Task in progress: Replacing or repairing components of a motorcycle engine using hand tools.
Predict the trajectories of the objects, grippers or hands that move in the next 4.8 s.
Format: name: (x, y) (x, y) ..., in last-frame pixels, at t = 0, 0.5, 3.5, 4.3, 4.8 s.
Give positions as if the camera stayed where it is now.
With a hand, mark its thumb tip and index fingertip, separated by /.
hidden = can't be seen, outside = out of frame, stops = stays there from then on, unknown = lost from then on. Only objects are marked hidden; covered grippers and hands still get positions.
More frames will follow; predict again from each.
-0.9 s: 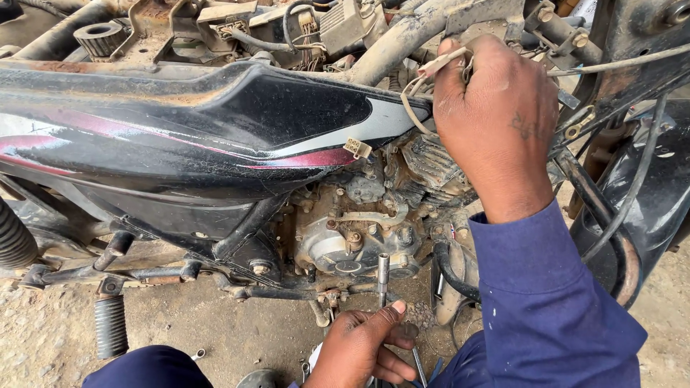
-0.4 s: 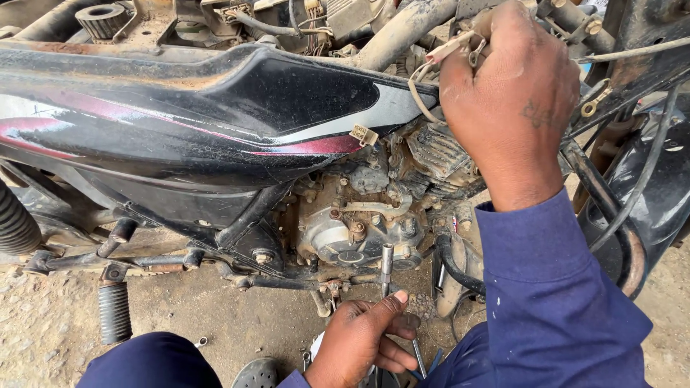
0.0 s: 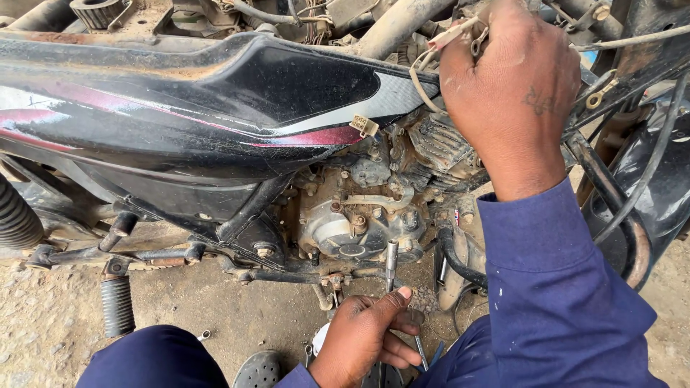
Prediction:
T-handle socket wrench: (390, 286) (381, 288) (375, 316) stops
white cloth rag: hidden hidden (352, 273) (369, 332) (426, 363)
left hand: (402, 289)/(412, 323) (401, 289)/(410, 320) (354, 252)/(347, 253) (384, 290)/(366, 301) (412, 331)/(436, 343)
right hand: (462, 31)/(476, 18) (463, 21)/(462, 22) unknown

